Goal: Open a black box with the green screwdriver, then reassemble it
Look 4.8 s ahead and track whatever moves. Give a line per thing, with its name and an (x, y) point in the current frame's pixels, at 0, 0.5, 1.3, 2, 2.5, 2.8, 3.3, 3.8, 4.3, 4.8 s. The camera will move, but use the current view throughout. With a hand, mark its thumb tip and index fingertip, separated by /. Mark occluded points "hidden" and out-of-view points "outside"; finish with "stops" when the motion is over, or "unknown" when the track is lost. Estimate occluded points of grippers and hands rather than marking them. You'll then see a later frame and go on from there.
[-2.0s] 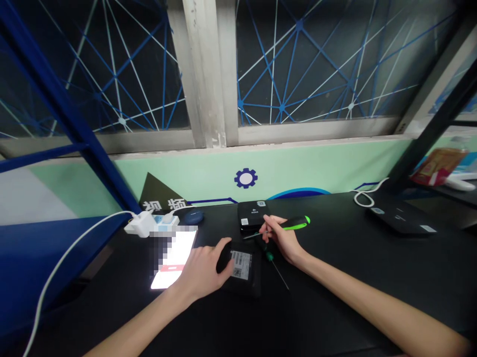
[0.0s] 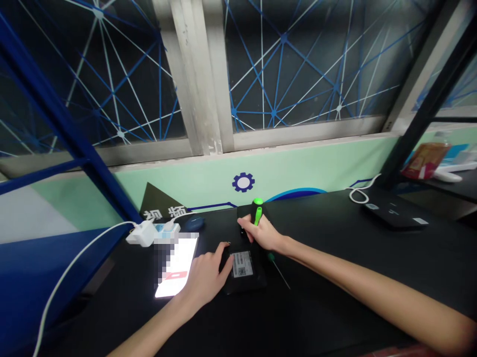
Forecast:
bright green and black screwdriver: (256, 215) (250, 219) (251, 222) (248, 220) (254, 222) stops
right hand: (238, 220)/(252, 240) (248, 243)/(246, 238) (266, 246)/(266, 246) (256, 248)/(258, 244) (251, 245)/(251, 245) (251, 244)/(252, 247) (252, 243)/(251, 245) stops

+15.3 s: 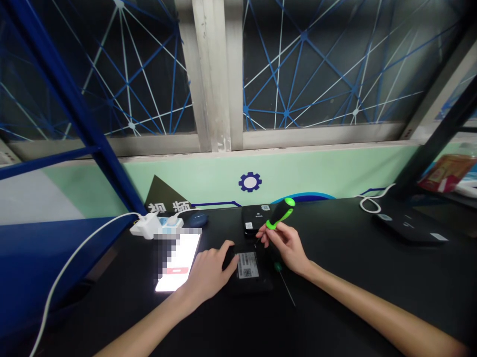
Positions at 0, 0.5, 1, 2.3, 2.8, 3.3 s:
bright green and black screwdriver: (278, 215) (287, 242) (288, 241) (300, 226) (301, 223) (288, 219)
black box with barcode label: (248, 270) (248, 269) (248, 269) (250, 279) (247, 273) (247, 273)
left hand: (237, 255)/(233, 246) (236, 255)/(234, 234) (237, 255)/(237, 243) (239, 271)/(235, 254) (238, 265)/(235, 250) (239, 265)/(234, 250)
right hand: (267, 230)/(261, 233) (268, 231)/(263, 246) (266, 234)/(264, 248) (285, 218)/(288, 237) (283, 216)/(286, 237) (266, 217)/(276, 237)

